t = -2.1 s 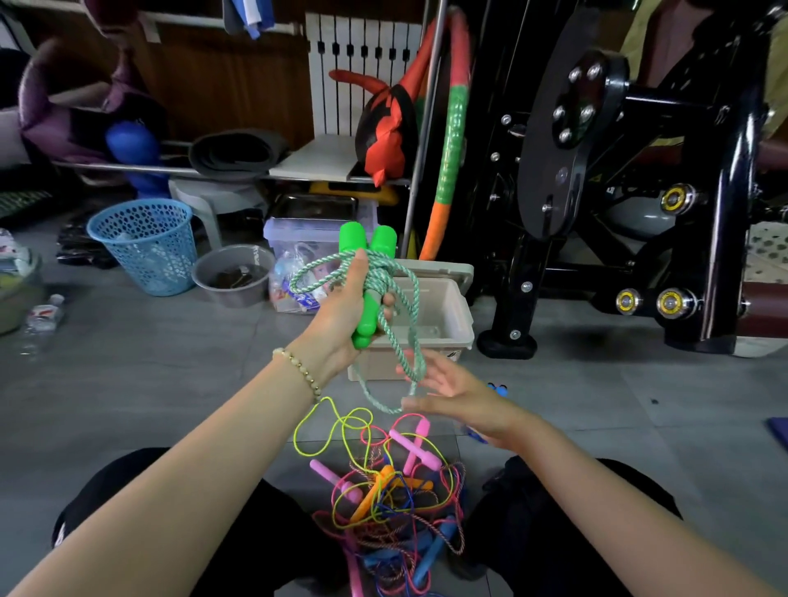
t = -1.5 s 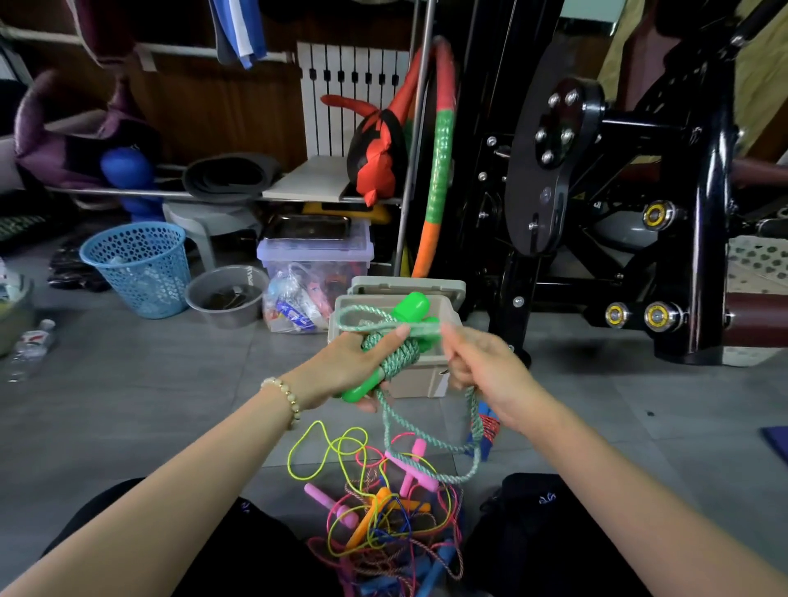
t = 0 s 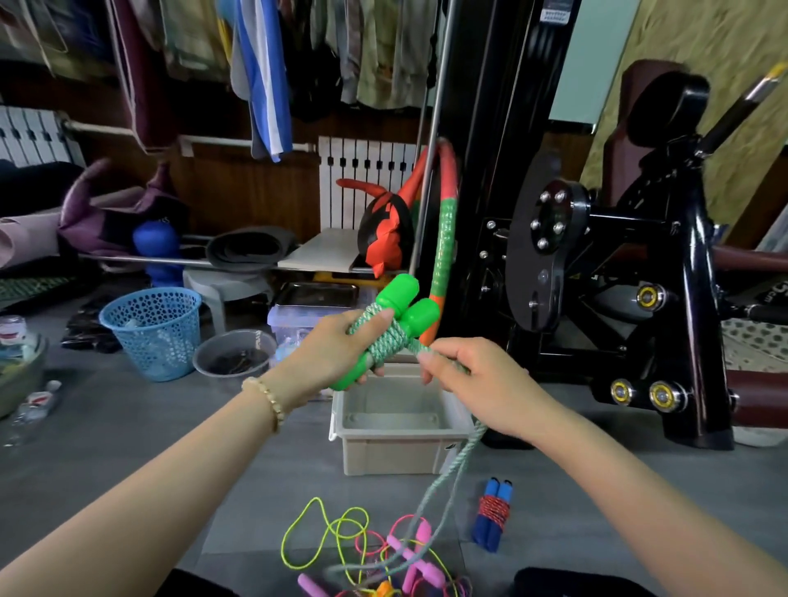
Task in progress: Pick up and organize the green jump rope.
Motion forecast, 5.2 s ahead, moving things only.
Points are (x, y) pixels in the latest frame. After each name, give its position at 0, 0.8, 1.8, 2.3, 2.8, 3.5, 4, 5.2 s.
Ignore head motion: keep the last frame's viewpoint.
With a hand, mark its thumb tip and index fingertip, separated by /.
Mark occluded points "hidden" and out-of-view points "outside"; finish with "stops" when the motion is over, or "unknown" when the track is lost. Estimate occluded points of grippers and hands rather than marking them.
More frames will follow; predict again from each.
green jump rope: (387, 335) (421, 398) (424, 469) (407, 443) (393, 393) (420, 456) (430, 466) (408, 415)
left hand: (395, 309)/(394, 336) (439, 429)/(419, 402) (438, 434)/(440, 478) (428, 420)/(403, 474) (397, 381)/(400, 384) (438, 485)/(402, 455) (441, 487)/(422, 432) (418, 392)/(415, 432)
right hand: (416, 355)/(427, 385) (409, 413)/(442, 393) (398, 512)/(380, 437) (407, 468)/(406, 456) (417, 442)/(398, 456) (417, 444)/(432, 442) (404, 453)/(441, 446) (386, 436)/(382, 399)

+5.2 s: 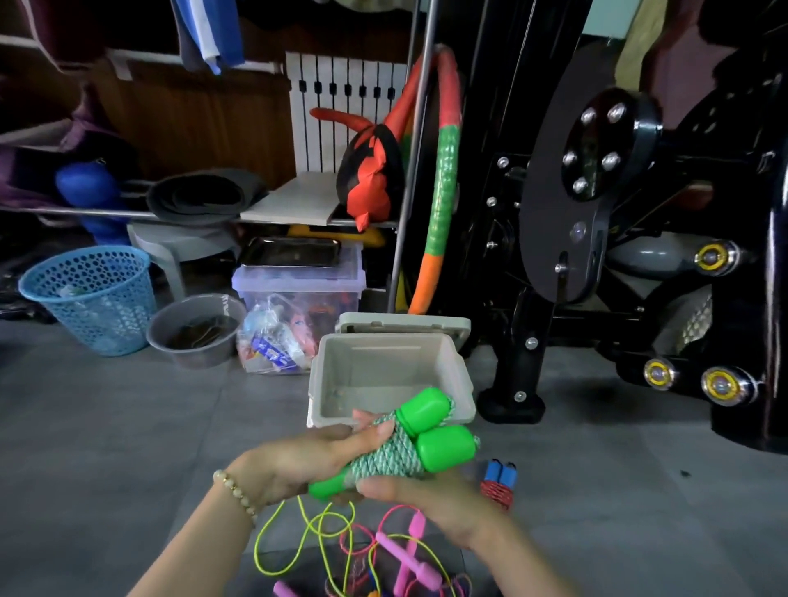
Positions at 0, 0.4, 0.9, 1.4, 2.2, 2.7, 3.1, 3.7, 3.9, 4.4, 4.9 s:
green jump rope: (396, 449) (407, 422) (353, 383) (390, 426) (411, 550) (381, 420) (406, 450) (379, 410) (372, 409) (407, 405) (382, 416)
left hand: (410, 422)/(406, 464) (409, 391)/(391, 455) (368, 374)/(333, 412) (414, 452)/(374, 408) (431, 537)/(389, 512) (375, 390)/(347, 433) (399, 413)/(385, 467) (370, 383)/(345, 445) (362, 386)/(333, 407) (379, 385)/(396, 397) (370, 381)/(392, 407)
right hand: (361, 490)/(358, 421) (370, 450)/(381, 435) (369, 437)/(359, 455) (389, 419)/(409, 445) (391, 517)/(403, 508) (406, 420)/(415, 394) (374, 504)/(370, 464) (366, 449)/(361, 466) (374, 440)/(368, 470) (406, 395)/(381, 452) (376, 415)/(383, 460)

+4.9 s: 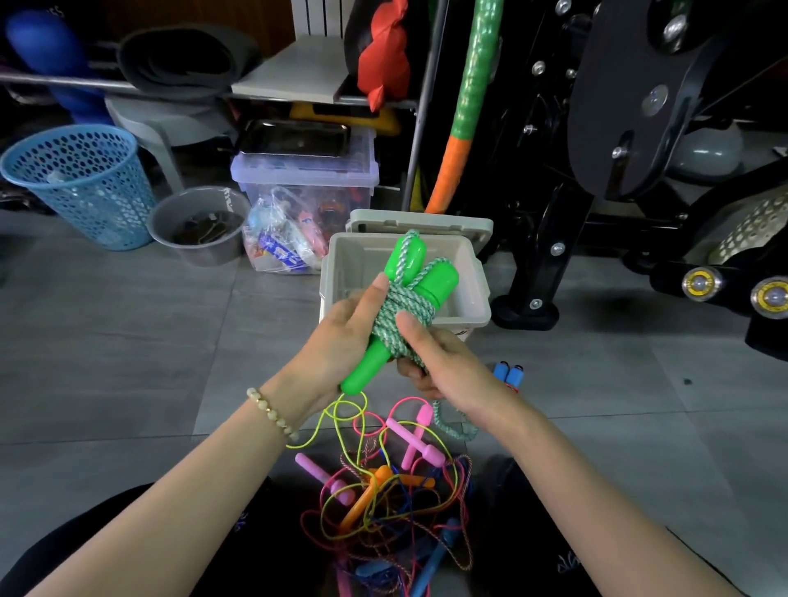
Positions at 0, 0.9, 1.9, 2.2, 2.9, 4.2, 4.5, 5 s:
green jump rope: (401, 314) (400, 324) (403, 318) (403, 328) (411, 326) (416, 333) (407, 329) (373, 302)
left hand: (388, 276)/(411, 306) (411, 301)/(422, 315) (413, 293)/(417, 307) (418, 307)/(425, 307) (416, 308)/(421, 299) (425, 307)/(429, 304) (414, 300)/(420, 301) (373, 274)/(377, 280)
right hand: (395, 312)/(401, 359) (417, 300)/(413, 331) (415, 313)/(423, 306) (411, 324)/(423, 323) (425, 311)/(438, 298) (432, 313)/(428, 313) (420, 318)/(422, 312) (402, 348)/(416, 352)

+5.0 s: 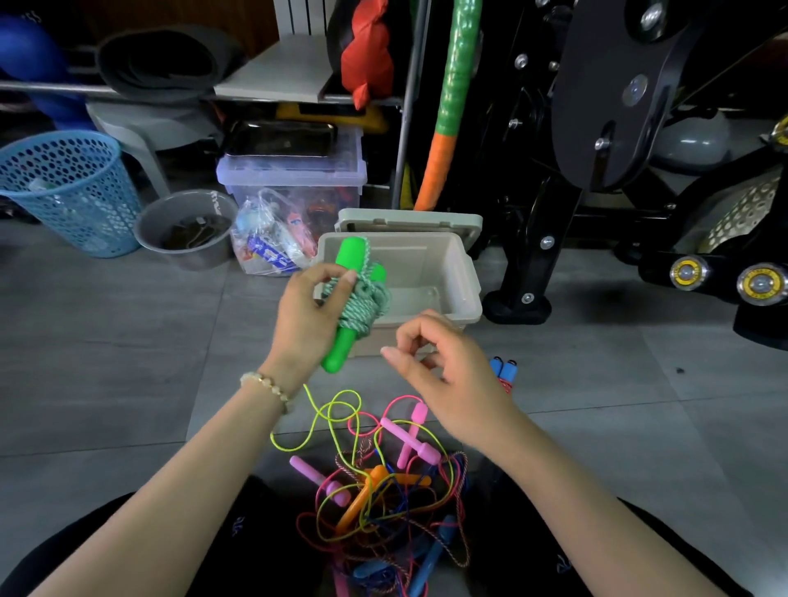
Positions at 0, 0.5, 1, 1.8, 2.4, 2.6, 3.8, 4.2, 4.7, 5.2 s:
green jump rope: (356, 302) (394, 321) (392, 306) (407, 327) (405, 332) (401, 339) (417, 328) (408, 361) (401, 331) (401, 321)
left hand: (356, 274)/(359, 280) (401, 298)/(405, 297) (376, 278)/(388, 287) (418, 306)/(421, 299) (420, 316)/(426, 295) (417, 313)/(420, 306) (414, 319)/(417, 297) (415, 329)/(412, 348) (407, 294)/(410, 331) (404, 292)/(416, 311)
right hand: (385, 347)/(399, 352) (400, 324)/(405, 314) (452, 287)/(450, 300) (429, 301)/(424, 299) (428, 319)/(421, 308) (419, 326)/(424, 320) (423, 303)/(423, 301) (417, 322)/(412, 321) (413, 315)/(406, 315) (414, 321)/(417, 303)

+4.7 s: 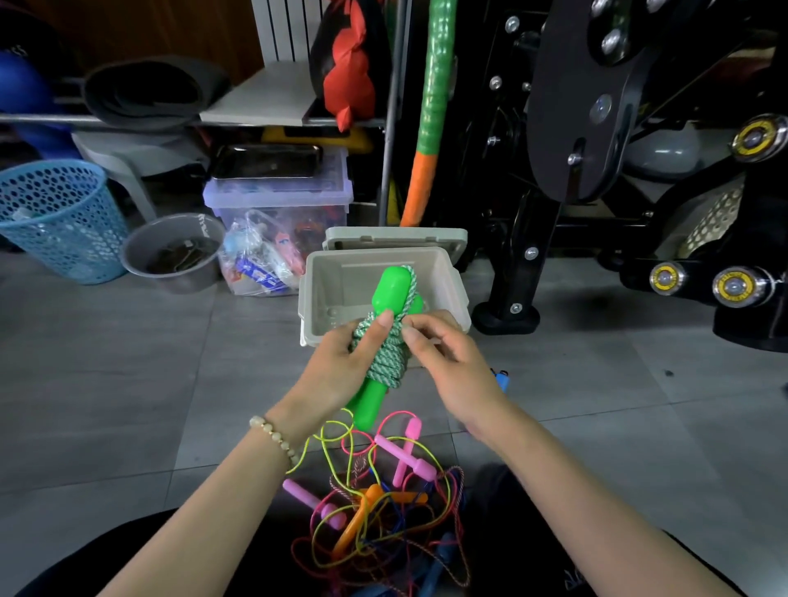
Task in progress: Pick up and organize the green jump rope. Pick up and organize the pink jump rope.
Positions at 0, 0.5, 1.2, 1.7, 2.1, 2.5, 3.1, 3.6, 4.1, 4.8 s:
green jump rope: (384, 348) (387, 340) (388, 346) (406, 341) (504, 348) (588, 380) (549, 395) (521, 400) (519, 425) (519, 425)
pink jump rope with braided cord: (405, 458) (405, 458) (405, 458) (405, 458) (405, 458) (405, 458) (405, 458) (405, 458) (413, 472) (398, 343)
left hand: (390, 311)/(395, 348) (388, 309)/(401, 326) (404, 311)/(402, 334) (402, 304)/(413, 330) (446, 297)/(491, 321) (526, 330)/(554, 348) (494, 397)/(490, 381) (475, 406)/(471, 391) (415, 444)/(401, 455) (408, 342)/(395, 366)
right hand: (398, 331)/(391, 331) (399, 337)/(401, 319) (397, 337)/(404, 341) (401, 352)/(406, 351) (485, 330)/(479, 325) (562, 361)/(556, 366) (533, 393)/(535, 398) (521, 411)/(530, 409) (416, 464)/(425, 467) (438, 348)/(431, 368)

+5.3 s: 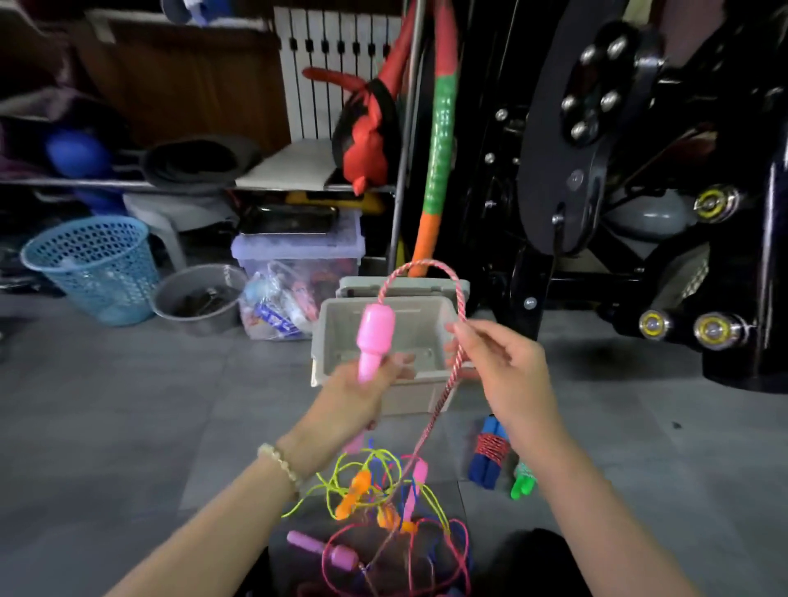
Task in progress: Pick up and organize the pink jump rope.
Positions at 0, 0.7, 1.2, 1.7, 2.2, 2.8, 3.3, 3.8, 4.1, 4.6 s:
pink jump rope with braided cord: (373, 351) (287, 321) (371, 350) (413, 395) (284, 321) (321, 323) (388, 374) (290, 320) (399, 368) (291, 324)
left hand: (402, 356)/(408, 380) (317, 302)/(334, 311) (406, 349)/(416, 350) (444, 408)/(446, 412) (315, 303)/(324, 309) (356, 305)/(361, 305) (429, 378)/(432, 386) (315, 296)/(333, 304) (437, 378)/(442, 382) (334, 307)/(339, 309)
right hand: (456, 326)/(447, 326) (419, 373)/(404, 381) (422, 347)/(384, 379) (420, 362)/(411, 362) (412, 368)/(392, 377) (391, 355)/(361, 383) (415, 326)/(401, 323) (416, 352)/(397, 353) (438, 327)/(417, 322) (426, 357)/(410, 339)

